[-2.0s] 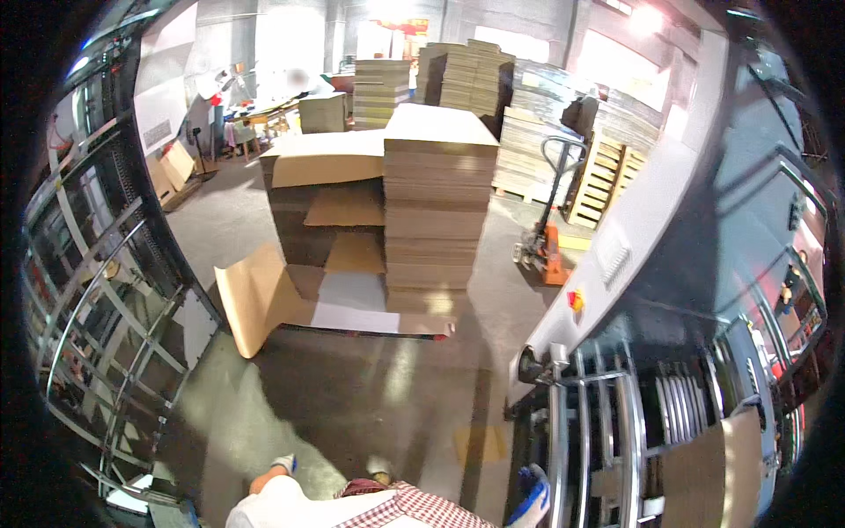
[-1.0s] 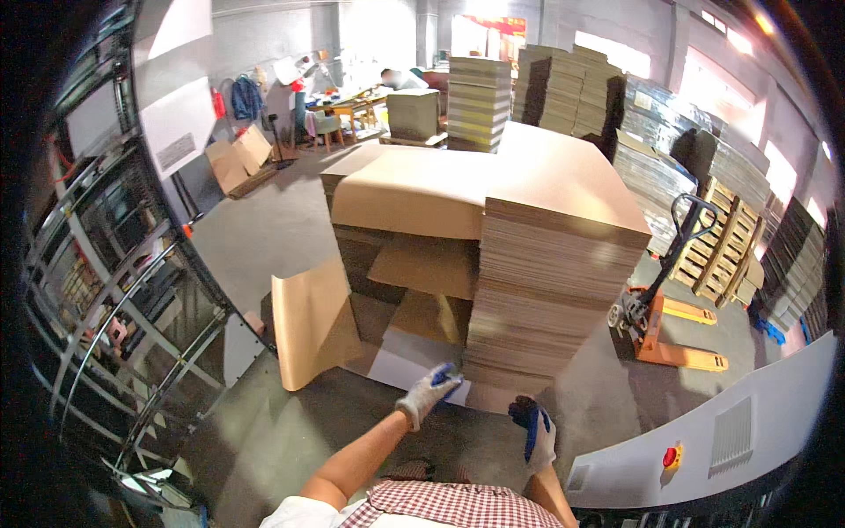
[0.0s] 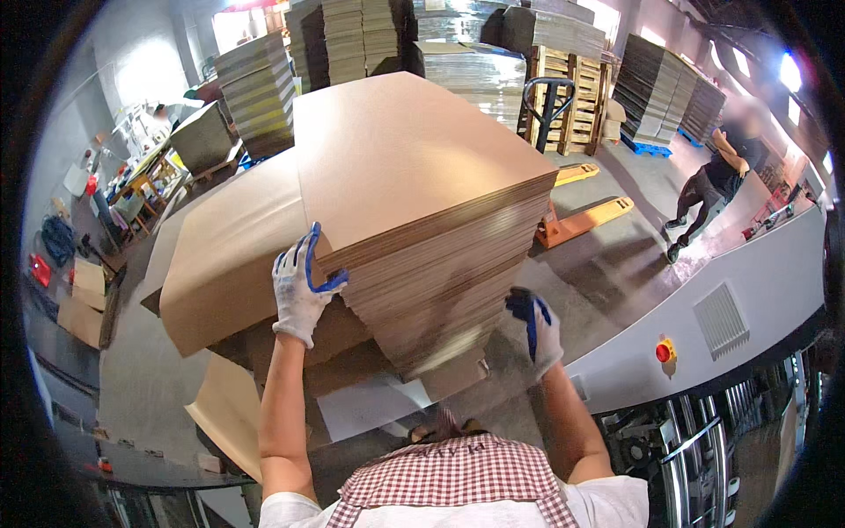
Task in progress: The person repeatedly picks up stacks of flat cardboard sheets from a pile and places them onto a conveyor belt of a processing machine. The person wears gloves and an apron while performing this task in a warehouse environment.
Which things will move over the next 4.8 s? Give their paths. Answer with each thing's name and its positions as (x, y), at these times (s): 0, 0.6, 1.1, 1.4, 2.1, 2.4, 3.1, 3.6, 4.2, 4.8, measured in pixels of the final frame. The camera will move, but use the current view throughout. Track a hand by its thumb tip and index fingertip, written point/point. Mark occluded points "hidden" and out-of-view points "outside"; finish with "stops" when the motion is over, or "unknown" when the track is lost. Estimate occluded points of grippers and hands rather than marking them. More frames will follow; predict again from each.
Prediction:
stack of brown corrugated cardboard sheets: (403, 156) (391, 160) (401, 157) (389, 132) (417, 154) (423, 154) (423, 155) (423, 152) (398, 143) (388, 136)
left hand: (343, 277)/(317, 227) (342, 276)/(314, 234) (341, 272)/(315, 224) (316, 232)/(291, 197) (320, 268)/(296, 228) (326, 273)/(300, 229) (327, 272)/(298, 229) (329, 267)/(301, 225) (387, 273)/(336, 206) (418, 216)/(420, 179)
right hand: (528, 302)/(517, 293) (473, 260)/(475, 227) (473, 257)/(477, 227) (470, 256)/(472, 228) (555, 200)/(558, 186) (553, 197)/(556, 183) (556, 191)/(554, 180) (561, 180)/(550, 176) (554, 152)/(545, 151) (536, 158)/(583, 134)

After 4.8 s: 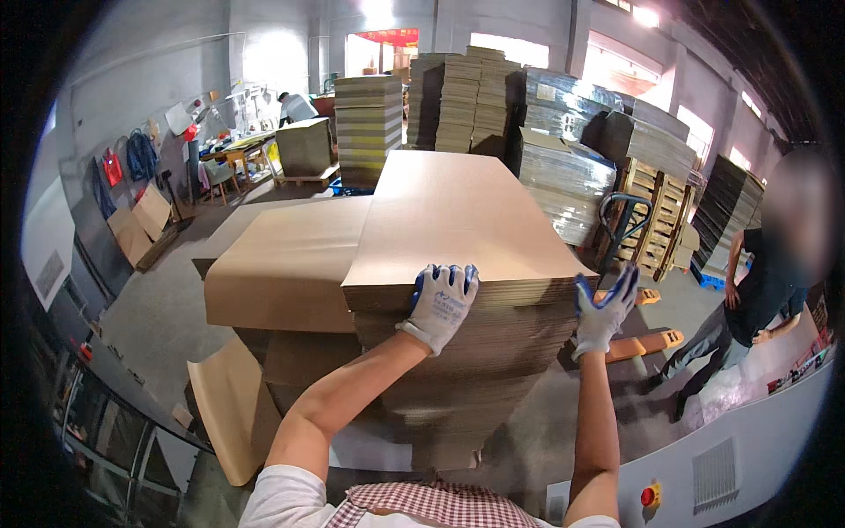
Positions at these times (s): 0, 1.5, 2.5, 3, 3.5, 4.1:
stack of brown corrugated cardboard sheets: (456, 218) (444, 167) (431, 111) (736, 224) hidden hidden
left hand: (455, 300)/(468, 268) (508, 279)/(499, 260) (525, 235)/(596, 243) (563, 259)/(602, 245) (585, 411)/(633, 412) outside
right hand: (580, 278)/(632, 263) (513, 168)/(514, 113) outside unknown

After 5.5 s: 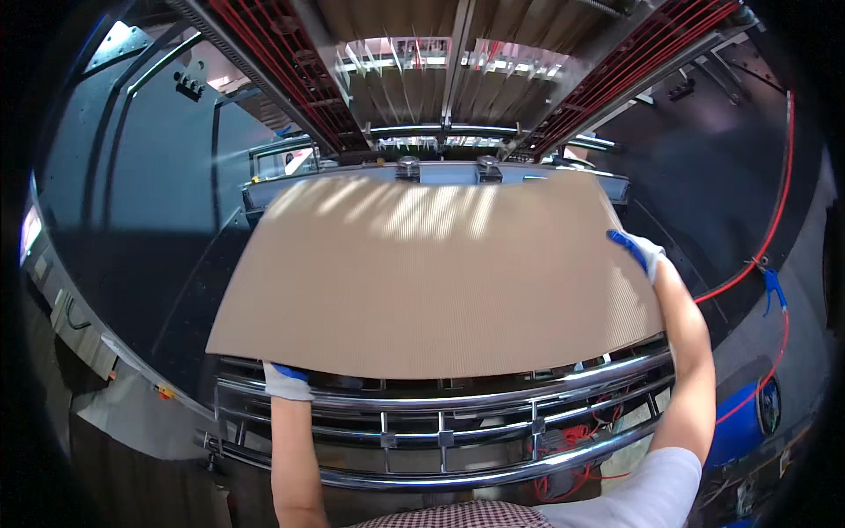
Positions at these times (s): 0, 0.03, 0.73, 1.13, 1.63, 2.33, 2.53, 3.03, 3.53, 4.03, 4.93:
stack of brown corrugated cardboard sheets: (436, 277) (444, 278) (473, 244) (462, 238) (455, 245) (420, 252) (421, 248) (416, 255) (414, 257) (416, 248) (450, 247)
left hand: (279, 330)/(285, 315) (275, 332)/(284, 317) (344, 322)/(320, 299) (359, 282)/(338, 260) (266, 272)/(261, 272) (259, 267)/(277, 265) (276, 270)/(269, 259) (247, 278)/(275, 269) (253, 280)/(273, 273) (258, 282)/(263, 275) (265, 278)/(264, 268)
right hand: (611, 235)/(605, 242) (604, 243)/(602, 250) (616, 266)/(620, 246) (571, 282)/(586, 254) (631, 263)/(622, 260) (641, 265)/(624, 264) (641, 266)/(630, 262) (643, 269)/(633, 263) (643, 272)/(634, 267) (636, 267)/(623, 259) (627, 273)/(638, 274)

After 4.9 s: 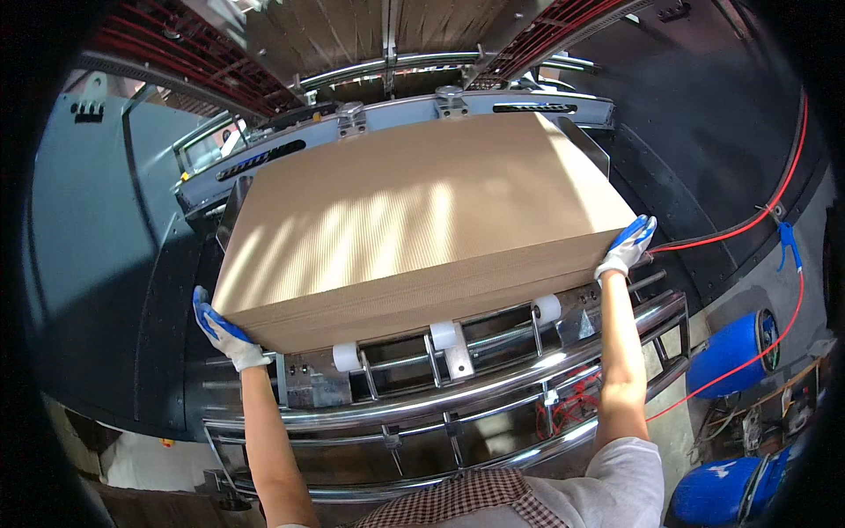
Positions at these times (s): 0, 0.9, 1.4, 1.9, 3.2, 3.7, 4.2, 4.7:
stack of brown corrugated cardboard sheets: (420, 214) (312, 307) (341, 261) (372, 240) (369, 230) stops
left hand: (205, 306)/(202, 290) outside (217, 458)/(220, 429) (202, 291)/(221, 276) (205, 307)/(214, 292) (187, 315)/(215, 280) (219, 297)/(218, 286) (227, 294)/(219, 280)
right hand: (640, 217)/(650, 216) (364, 337)/(358, 283) (546, 220)/(553, 195) (638, 193)/(623, 191) (640, 217)/(650, 206) (652, 208)/(641, 201) (644, 206)/(622, 203) (635, 187)/(607, 188)

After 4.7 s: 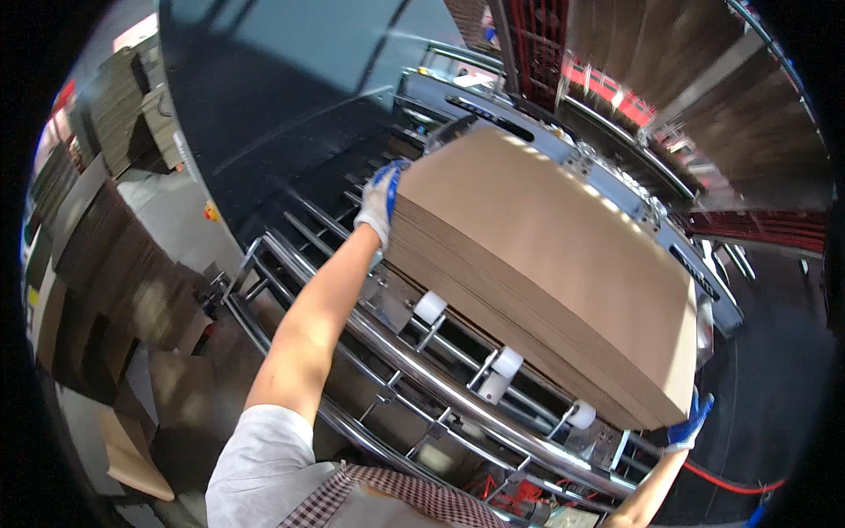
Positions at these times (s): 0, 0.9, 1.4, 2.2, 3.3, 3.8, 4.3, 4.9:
stack of brown corrugated cardboard sheets: (554, 251) (535, 310) stops
single brown corrugated cardboard sheet: (181, 389) (181, 389) (181, 389) (179, 406) (101, 371) (113, 295) (217, 221) (489, 315)
left hand: (416, 181)/(419, 167) (241, 451)/(238, 442) (197, 474)/(205, 474) (190, 446)/(199, 450) (144, 400)/(156, 393) (121, 370)/(124, 354) (223, 328)/(237, 323) (406, 307)/(426, 312)
right hand: (711, 405)/(695, 387) (283, 410)/(285, 402) (235, 368)/(246, 367) (216, 391)/(219, 391) (91, 317)/(92, 311) unknown

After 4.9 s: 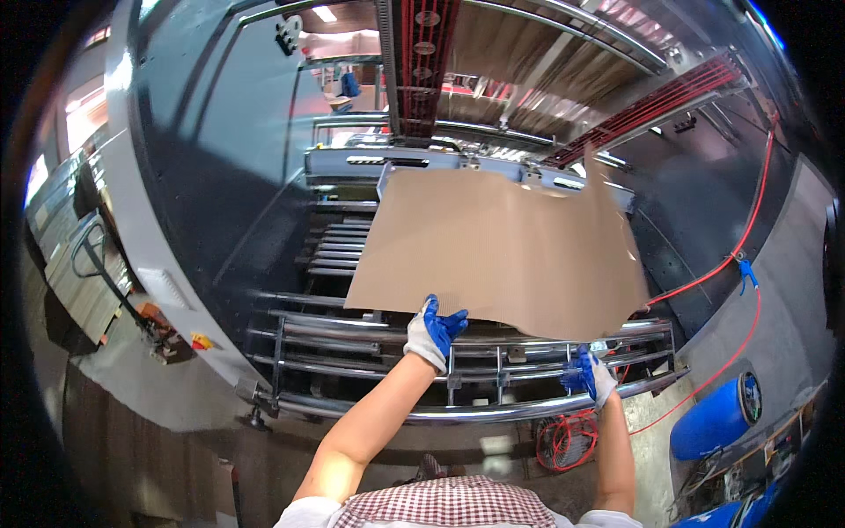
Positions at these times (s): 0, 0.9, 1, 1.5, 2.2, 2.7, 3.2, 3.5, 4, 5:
single brown corrugated cardboard sheet: (495, 251) (504, 208) (504, 208) (513, 206) (475, 212) (475, 212) hidden hidden hidden hidden
left hand: (432, 297)/(441, 297) (481, 271)/(472, 259) (484, 265)/(476, 247) (369, 220)/(350, 217) (401, 240)/(388, 233) (437, 418)/(429, 397) outside outside unknown
right hand: (587, 345)/(569, 355) (579, 245)/(573, 262) (577, 243)/(572, 261) (614, 253)/(627, 252) (565, 241)/(571, 238) (458, 287)/(455, 280) outside/(283, 526) outside (133, 468)/(126, 452) (84, 323)/(87, 316)

